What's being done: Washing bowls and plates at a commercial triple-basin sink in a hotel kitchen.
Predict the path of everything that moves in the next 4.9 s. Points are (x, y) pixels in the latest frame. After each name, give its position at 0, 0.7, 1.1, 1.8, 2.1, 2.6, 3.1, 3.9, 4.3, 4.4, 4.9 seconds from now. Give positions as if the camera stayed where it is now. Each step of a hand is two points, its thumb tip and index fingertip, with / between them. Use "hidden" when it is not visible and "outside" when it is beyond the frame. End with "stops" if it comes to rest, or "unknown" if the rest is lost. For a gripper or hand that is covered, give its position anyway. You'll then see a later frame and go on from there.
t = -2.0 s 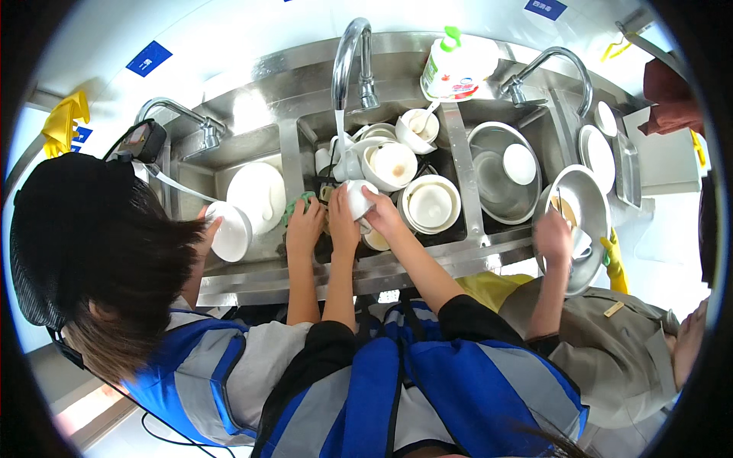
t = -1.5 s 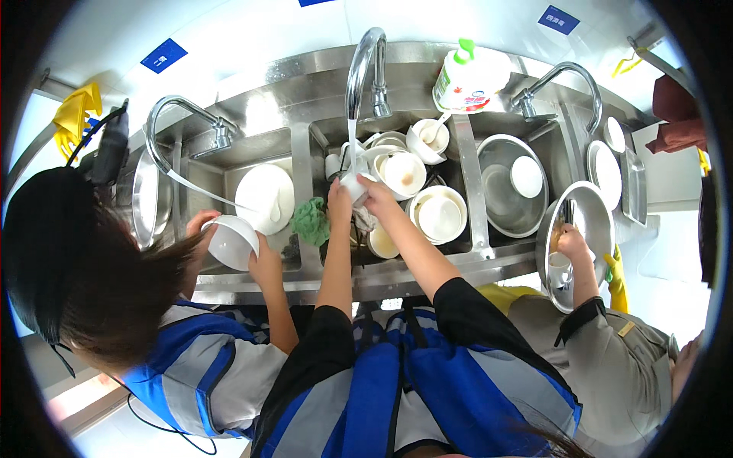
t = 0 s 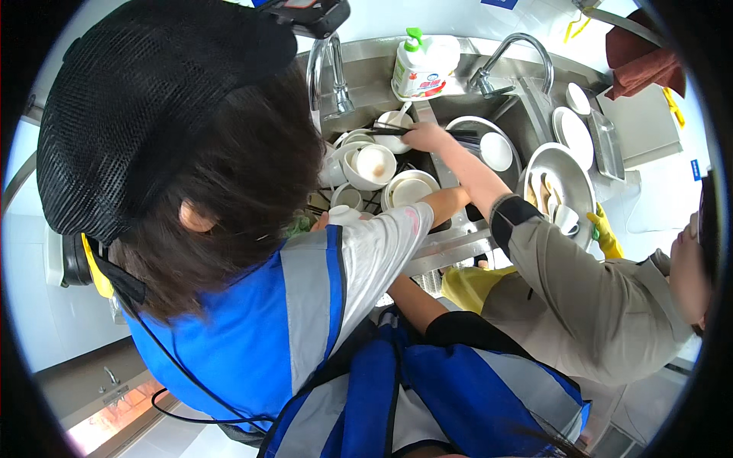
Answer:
small white bowl: (344, 216) (344, 211) (325, 185) (334, 187) (332, 173) (330, 192) (329, 179) (324, 188) (333, 203) (336, 204) (343, 215)
off-white dishcloth: hidden hidden (348, 204) (342, 226) (342, 213) (349, 214) (348, 207) (345, 215) (350, 232) (356, 234) (355, 237)
left hand: (472, 198)/(470, 187) (418, 213)/(411, 202) (313, 188)/(315, 182) (344, 189)/(321, 180) (344, 181)/(326, 169) (346, 205)/(341, 186) (341, 203)/(341, 189) (308, 191)/(314, 186) (343, 212)/(332, 197) (347, 222)/(340, 207) (336, 236)/(328, 216)
right hand: (406, 142)/(408, 136) (369, 206)/(356, 203) (333, 169)/(327, 173) (347, 196)/(331, 199) (350, 187)/(339, 197) (338, 181)/(333, 198) (344, 184)/(335, 188) (353, 198)/(341, 200) (354, 197)/(337, 205) (354, 199)/(341, 206) (360, 221)/(356, 210)

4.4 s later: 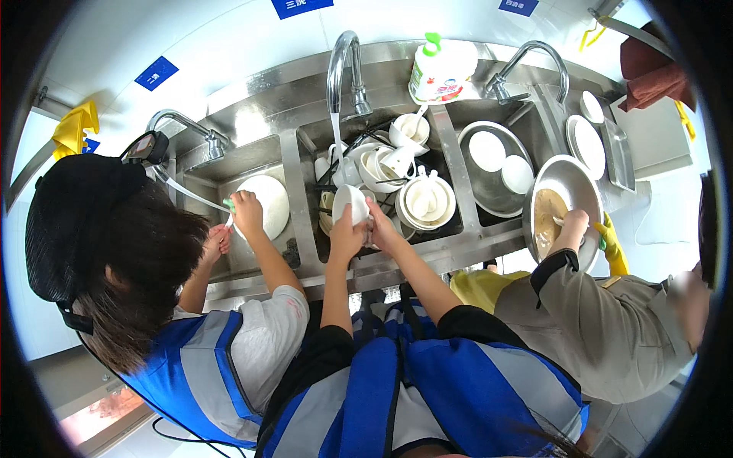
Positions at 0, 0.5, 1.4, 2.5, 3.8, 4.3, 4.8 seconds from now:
small white bowl: (350, 205) (357, 216) (341, 220) (329, 226) (312, 239) (312, 244) (312, 245)
left hand: (361, 223)/(354, 208) (349, 237)/(342, 216) (333, 237)/(324, 224) (331, 245)/(317, 229) (326, 255)/(315, 240) stops
right hand: (368, 200)/(355, 206) (373, 222)/(369, 211) (360, 221)/(354, 224) (344, 235)/(355, 226) (345, 245)/(349, 240) (343, 242)/(353, 232) (347, 246)/(358, 237)

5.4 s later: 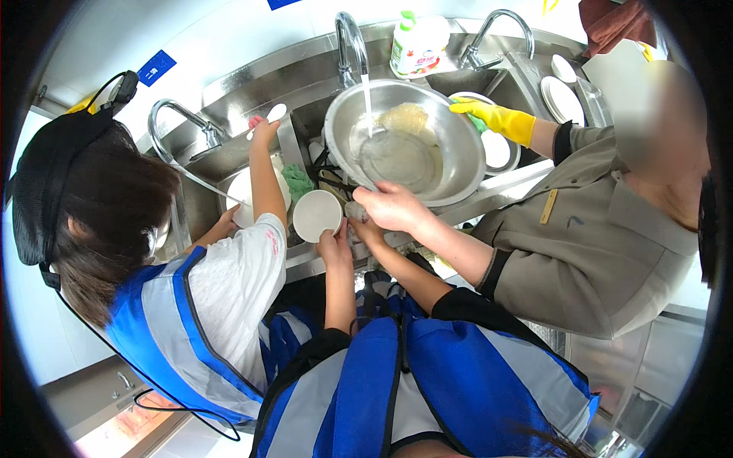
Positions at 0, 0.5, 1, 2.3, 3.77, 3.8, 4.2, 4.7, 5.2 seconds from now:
small white bowl: (317, 215) (316, 215) (317, 213) (421, 116) (489, 114) stops
off-white dishcloth: (356, 212) (358, 210) (357, 210) (387, 192) (421, 182) (422, 181) (445, 164) (447, 163) (433, 166)
white ceramic soup spoon: (412, 151) (412, 151) (412, 151) (412, 151) (412, 151) (412, 151) (412, 151) (407, 149) (384, 152)
white ceramic soup spoon: (420, 154) (420, 154) (420, 154) (420, 154) (420, 154) (420, 154) (420, 154) (413, 150) (389, 155)
left hand: (331, 228)/(322, 217) (330, 228)/(322, 217) (330, 226)/(324, 218) (377, 170)/(367, 144) (388, 177)/(386, 175) (392, 177)/(390, 173) (416, 172)/(409, 166) (412, 168)/(407, 163) (379, 161)/(376, 158)
right hand: (354, 214)/(359, 207) (351, 214)/(359, 207) (347, 217)/(363, 206) (378, 199)/(381, 194) (425, 173)/(420, 170) (429, 171)/(424, 167) (452, 161)/(443, 153) (454, 161)/(445, 152) (430, 154)/(430, 146)

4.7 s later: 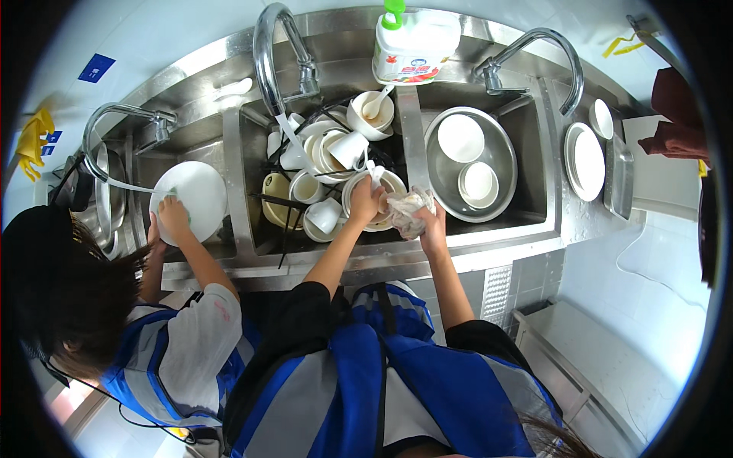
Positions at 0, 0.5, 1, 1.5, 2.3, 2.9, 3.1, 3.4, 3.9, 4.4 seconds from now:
off-white dishcloth: (409, 211) (390, 210) (372, 204) (363, 181) (328, 171) (332, 175) (327, 176) (331, 179) (342, 185) (352, 187)
white ceramic soup spoon: (371, 173) (326, 190) (349, 196) (326, 184) (302, 176) (302, 176) (300, 179) (302, 181) (303, 185) (325, 187)
white ceramic soup spoon: (378, 176) (330, 196) (355, 192) (341, 182) (316, 175) (314, 176) (313, 179) (315, 179) (317, 189) (335, 188)
left hand: (378, 187)/(373, 180) (329, 187)/(327, 179) (330, 201)/(337, 191) (338, 200)/(344, 199) (326, 190)/(325, 194) (324, 189)/(323, 191) (321, 192)/(320, 193) (324, 193)/(323, 195) (318, 198)/(318, 203) (345, 203)/(342, 199)
right hand: (416, 213)/(411, 195) (389, 196)/(397, 180) (366, 181)/(366, 175) (375, 158)/(359, 160) (324, 168)/(323, 156) (326, 166)/(322, 167) (325, 166)/(323, 163) (325, 175)/(325, 160) (327, 169)/(329, 169) (347, 174)/(343, 171)

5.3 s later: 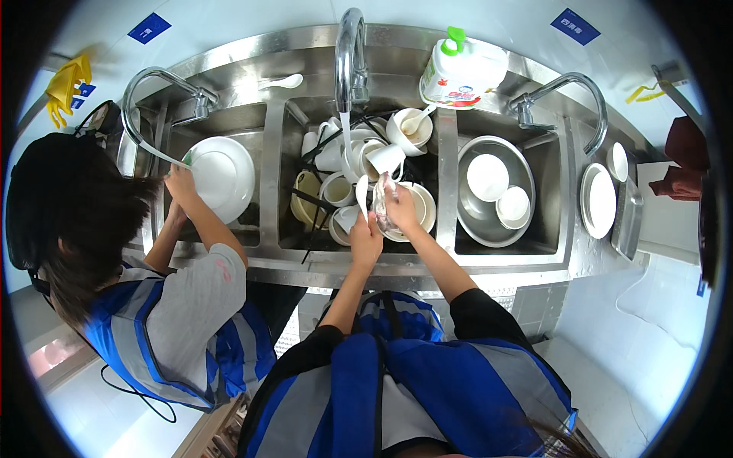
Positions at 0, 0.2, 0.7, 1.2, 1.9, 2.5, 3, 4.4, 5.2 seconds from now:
off-white dishcloth: (385, 202) (385, 195) (377, 194) (388, 189) (380, 184) (369, 181) (372, 186) (396, 204) (395, 214)
white ceramic soup spoon: (362, 195) (364, 191) (355, 212) (348, 192) (353, 186) (325, 179) (325, 174) (361, 195) (467, 192)
white ceramic soup spoon: (377, 197) (379, 193) (377, 192) (374, 190) (368, 199) (351, 172) (355, 168) (407, 194) hidden
left hand: (372, 213)/(371, 217) (371, 209)/(372, 217) (360, 211)/(359, 202) (357, 209)/(362, 219) (361, 207)/(361, 206) (340, 194)/(344, 195) (340, 188)/(339, 184) (385, 212)/(385, 207) (467, 208)/(470, 217)
right hand: (386, 187)/(384, 189) (394, 186)/(386, 186) (392, 181)/(378, 177) (393, 178)/(387, 166) (371, 172)/(374, 173) (383, 158)/(367, 161) (386, 161)/(370, 162) (418, 195)/(415, 190) (413, 205)/(411, 205)

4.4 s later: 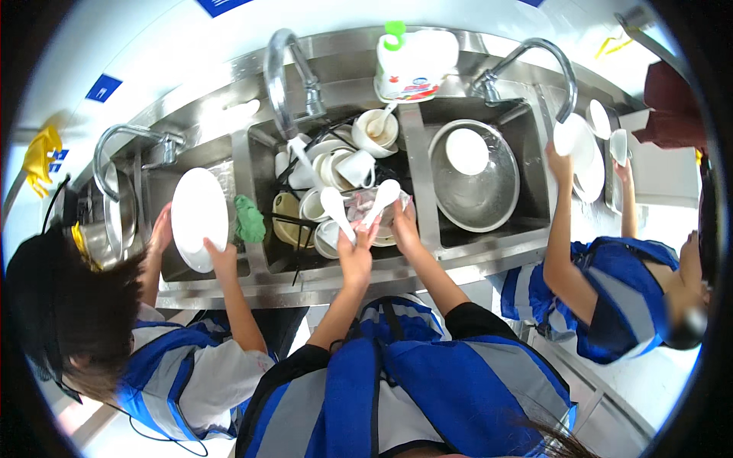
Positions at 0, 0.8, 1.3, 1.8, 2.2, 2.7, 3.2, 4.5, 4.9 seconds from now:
off-white dishcloth: (376, 210) (379, 218) (376, 223) (372, 229) (376, 228) (385, 237) (385, 228) (381, 219) (380, 223)
white ceramic soup spoon: (337, 211) (445, 184) (447, 180) hidden hidden hidden hidden hidden hidden
white ceramic soup spoon: (383, 200) hidden hidden (343, 249) (341, 252) (347, 253) (349, 253) (340, 250) (339, 246)
left hand: (363, 223)/(363, 218) (448, 200)/(452, 208) (392, 276)/(400, 279) (449, 224)/(463, 217) (382, 265)/(392, 261) (363, 270)/(376, 266) (361, 271)/(375, 269) (344, 268)/(360, 265) (342, 265)/(357, 262)
right hand: (396, 197)/(393, 191) (394, 206)/(394, 206) (388, 229)/(375, 226) (388, 239)/(382, 225) (397, 235)/(391, 223) (406, 232)/(392, 225) (397, 222)/(387, 219) (380, 217)/(383, 206) (382, 207)/(382, 199)

